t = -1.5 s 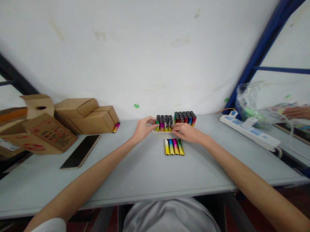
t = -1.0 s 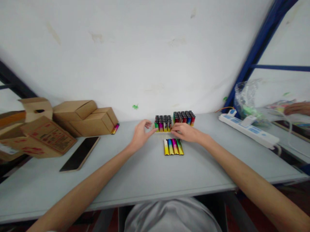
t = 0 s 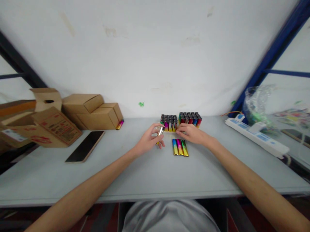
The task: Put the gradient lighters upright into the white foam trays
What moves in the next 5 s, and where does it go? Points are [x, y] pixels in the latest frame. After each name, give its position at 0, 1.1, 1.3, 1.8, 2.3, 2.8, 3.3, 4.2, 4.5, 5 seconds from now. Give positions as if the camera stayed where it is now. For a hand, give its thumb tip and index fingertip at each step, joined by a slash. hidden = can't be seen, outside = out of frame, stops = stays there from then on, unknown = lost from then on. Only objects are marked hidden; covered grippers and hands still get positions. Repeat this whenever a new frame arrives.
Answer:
white-gold gradient lighter: [160, 134] [159, 133] [159, 133] [158, 132] [156, 131] [150, 130] [148, 132] [150, 128] [155, 119] [160, 121]
left hand: [166, 136]/[163, 127] [166, 134]/[164, 130] [166, 134]/[164, 129] [163, 129]/[163, 129] [161, 127]/[160, 133] [157, 125]/[151, 136] [155, 128]/[149, 136] [157, 125]/[154, 131] [160, 120]/[159, 119] [162, 120]/[161, 119]
right hand: [177, 133]/[176, 135] [174, 129]/[176, 119] [173, 128]/[174, 116] [169, 128]/[170, 115] [173, 131]/[171, 118] [173, 130]/[173, 117] stops

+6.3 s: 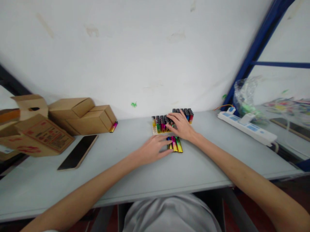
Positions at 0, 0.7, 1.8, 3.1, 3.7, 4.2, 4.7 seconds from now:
blue-gold gradient lighter: [170, 144] [161, 140] [149, 136] [149, 131] [149, 123] [153, 124] [154, 123]
left hand: [172, 151]/[173, 143] [164, 142]/[160, 143] [157, 135]/[149, 143] [155, 128]/[152, 134] [153, 125]/[151, 122] [155, 125]/[154, 121] [153, 125]/[152, 125]

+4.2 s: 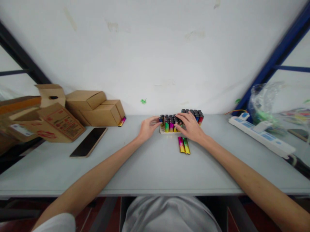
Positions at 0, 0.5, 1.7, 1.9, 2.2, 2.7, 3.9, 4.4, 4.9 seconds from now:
magenta-gold gradient lighter: [181, 144] [181, 144] [172, 146] [172, 146] [169, 140] [167, 134] [159, 133] [157, 130] [158, 124]
left hand: [163, 123]/[162, 120] [160, 123]/[160, 123] [175, 141]/[170, 138] [176, 142]/[166, 145] [172, 142]/[169, 144] [172, 132]/[170, 133] [164, 132]/[158, 140] [163, 126]/[160, 133] [161, 122]/[160, 121]

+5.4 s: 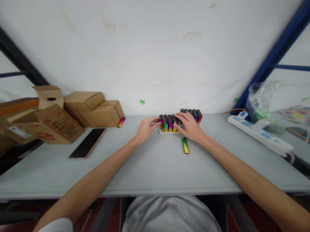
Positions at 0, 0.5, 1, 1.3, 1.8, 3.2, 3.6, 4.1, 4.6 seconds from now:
green-gold gradient lighter: [186, 145] [186, 145] [181, 144] [170, 143] [165, 135] [156, 127] [159, 124] stops
left hand: [162, 123]/[162, 120] [162, 125]/[159, 125] [183, 151]/[183, 147] [172, 145]/[170, 144] [167, 139]/[168, 136] [161, 125]/[159, 129] [161, 124]/[160, 121] [162, 125]/[159, 122] [163, 127]/[161, 125]

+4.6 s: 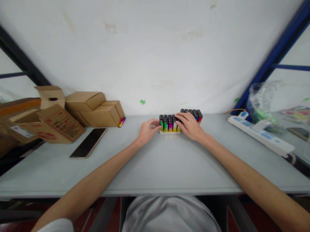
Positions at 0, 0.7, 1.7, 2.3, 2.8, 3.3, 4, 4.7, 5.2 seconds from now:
magenta-gold gradient lighter: [122, 122] hidden [135, 123] [159, 141] [159, 144] [158, 144] [158, 144] [160, 145] [152, 148]
left hand: [163, 127]/[161, 125] [126, 121]/[127, 120] [136, 124]/[139, 127] [165, 138]/[167, 135] [164, 140]/[164, 136] unknown
right hand: [177, 123]/[173, 116] [177, 123]/[173, 116] [177, 123]/[174, 117] [168, 138]/[163, 132] [168, 141]/[166, 138] [169, 140]/[165, 138] [168, 145]/[166, 142] [169, 143]/[166, 141] [165, 144]/[163, 142]

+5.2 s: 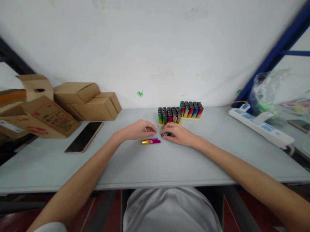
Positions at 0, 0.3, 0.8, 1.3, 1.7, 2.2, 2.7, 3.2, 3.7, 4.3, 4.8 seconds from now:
magenta-gold gradient lighter: [151, 142] [154, 143] [159, 133] [161, 133] [161, 129] stops
small metal lighter part: [162, 135] [161, 136] [166, 127] [168, 123] stops
left hand: [156, 134]/[156, 135] [158, 150]/[156, 142] [163, 129]/[164, 136] [166, 124]/[165, 130] [168, 126]/[165, 131] [169, 128]/[167, 129] [169, 128]/[168, 128] [168, 130]/[169, 127] stops
right hand: [163, 137]/[161, 136] [162, 137]/[161, 137] [168, 128]/[165, 128] [170, 124]/[168, 120] [170, 124]/[169, 122] [170, 123]/[169, 121] [169, 124]/[168, 122] [169, 127]/[169, 124] [169, 125]/[169, 123] [171, 125]/[170, 121] [171, 126]/[170, 123]

